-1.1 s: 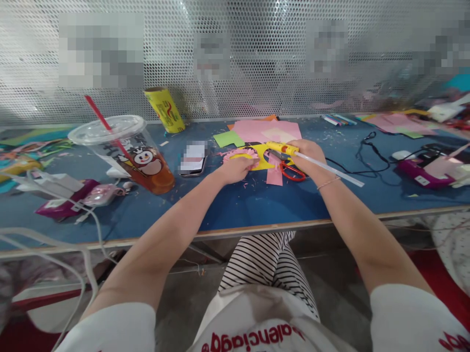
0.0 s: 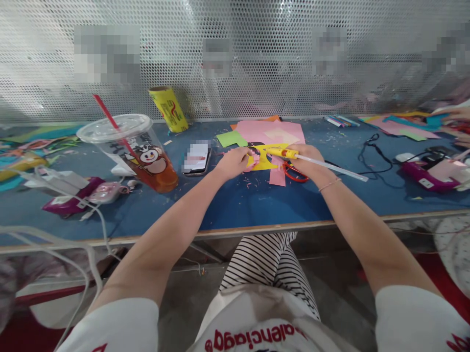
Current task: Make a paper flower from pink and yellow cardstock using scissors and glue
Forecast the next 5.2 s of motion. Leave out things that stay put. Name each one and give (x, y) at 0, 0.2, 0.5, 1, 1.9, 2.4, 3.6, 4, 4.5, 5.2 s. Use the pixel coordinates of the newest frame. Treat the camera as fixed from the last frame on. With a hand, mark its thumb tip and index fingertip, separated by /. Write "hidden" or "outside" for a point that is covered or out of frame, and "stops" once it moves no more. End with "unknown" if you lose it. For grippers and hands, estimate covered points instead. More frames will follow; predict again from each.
yellow hot glue gun: (286, 154) (286, 154) (283, 151) (279, 152) (275, 153) (275, 153) (281, 151) stops
left hand: (246, 158)/(253, 156) (251, 160)/(251, 163) (257, 164)/(249, 169) (250, 163)/(248, 169) (250, 163)/(248, 169) (250, 163)/(247, 168) (251, 167)/(253, 168) (251, 167)/(253, 169) (251, 168)/(254, 169) (256, 170)/(253, 167)
right hand: (290, 155)/(285, 155) (287, 155)/(283, 155) (284, 157)/(285, 152) (275, 162)/(283, 154) (279, 163)/(279, 159) (278, 163)/(281, 158) (279, 160)/(286, 152) (278, 161)/(286, 152) (279, 160)/(286, 152) (281, 156)/(290, 149)

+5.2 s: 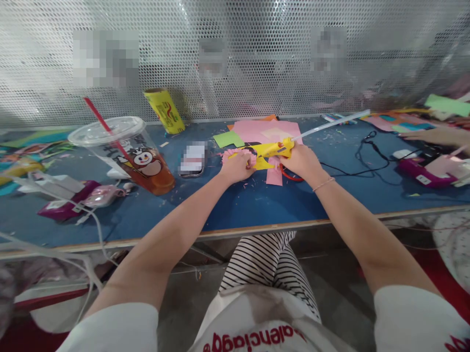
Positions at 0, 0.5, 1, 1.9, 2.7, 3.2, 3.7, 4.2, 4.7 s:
left hand: (253, 171)/(249, 168) (254, 164)/(248, 168) (252, 168)/(248, 168) (237, 166)/(244, 165) (251, 164)/(246, 169) stops
right hand: (278, 156)/(287, 149) (278, 156)/(287, 148) (278, 156)/(287, 149) (277, 156)/(287, 149) (277, 160)/(283, 152) (274, 162)/(280, 155) stops

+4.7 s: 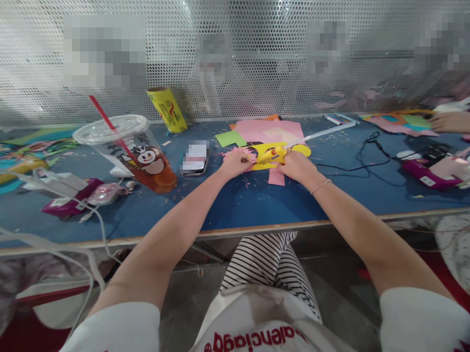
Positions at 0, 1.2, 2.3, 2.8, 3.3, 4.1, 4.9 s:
yellow hot glue gun: (274, 153) (280, 150) (284, 146) (313, 131) (335, 146) (339, 149) (339, 149)
pink paper flower with yellow center: (240, 154) (239, 155) (242, 158) (240, 158) (243, 158) (249, 158) (258, 172)
left hand: (250, 164)/(250, 168) (250, 166)/(254, 167) (245, 160)/(252, 156) (260, 174)/(261, 159) unknown
right hand: (281, 163)/(281, 157) (279, 159)/(285, 149) (281, 154)/(290, 148) (308, 142)/(315, 137) (337, 149)/(337, 150) (260, 147)/(260, 145) (258, 155)/(259, 151)

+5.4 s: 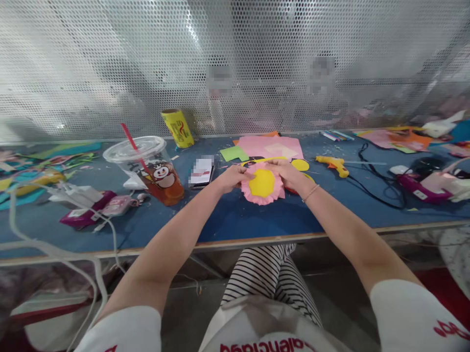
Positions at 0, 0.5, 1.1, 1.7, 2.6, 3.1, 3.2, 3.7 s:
pink paper flower with yellow center: (262, 183) (260, 173) (254, 184) (252, 196) stops
scissors with red and yellow handles: (294, 186) (294, 186) (294, 186) (294, 186) (304, 177) (313, 173) stops
yellow cardstock with round cutouts: (268, 160) (268, 160) (268, 160) (265, 167) (277, 168) (272, 169) (272, 169) (279, 167)
light green cardstock sheet: (234, 154) (234, 154) (234, 154) (234, 154) (234, 154) (234, 154) (234, 154) (243, 157)
left hand: (257, 179)/(252, 179) (252, 176)/(246, 176) (245, 184)/(242, 181) (241, 173)/(242, 169) (233, 170)/(235, 165) (233, 172)/(235, 170) (229, 167)/(232, 162) (243, 150)/(240, 146)
right hand: (263, 168)/(264, 167) (265, 164)/(271, 168) (282, 175)/(285, 167) (285, 170)/(290, 167) (298, 165)/(297, 162) (276, 172)/(273, 170) (279, 166)/(275, 166) (281, 166)/(278, 166)

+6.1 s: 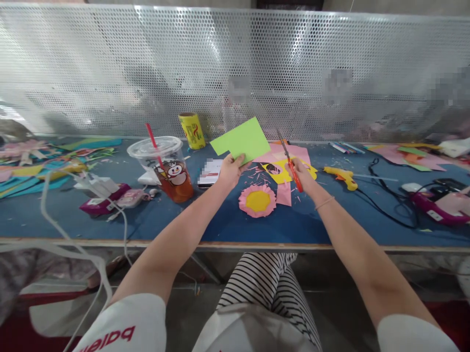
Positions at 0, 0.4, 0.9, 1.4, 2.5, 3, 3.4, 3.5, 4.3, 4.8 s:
light green cardstock sheet: (242, 142) (236, 134) (243, 136) (243, 135) (243, 135) (244, 137) (250, 141) (249, 141) (253, 142) (254, 144)
left hand: (245, 154)/(242, 152) (240, 148)/(238, 150) (248, 150)/(244, 152) (248, 150)/(244, 151) (248, 149)/(244, 151) (250, 152)/(246, 153) (253, 156)/(250, 156) (253, 155)/(250, 156) (256, 157)/(253, 158) (258, 159)/(255, 161)

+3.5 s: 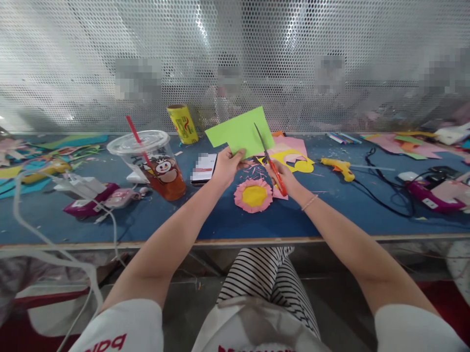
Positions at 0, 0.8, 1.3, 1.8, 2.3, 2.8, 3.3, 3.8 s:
light green cardstock sheet: (242, 134) (246, 135) (247, 136) (253, 142) (253, 143) (257, 145) (258, 147) (257, 153)
left hand: (247, 149)/(244, 149) (250, 151)/(247, 152) (252, 152)/(249, 154) (256, 158)/(253, 160) (258, 159)/(253, 162) (259, 163)/(254, 165) (258, 163)/(254, 166) (259, 167)/(252, 170)

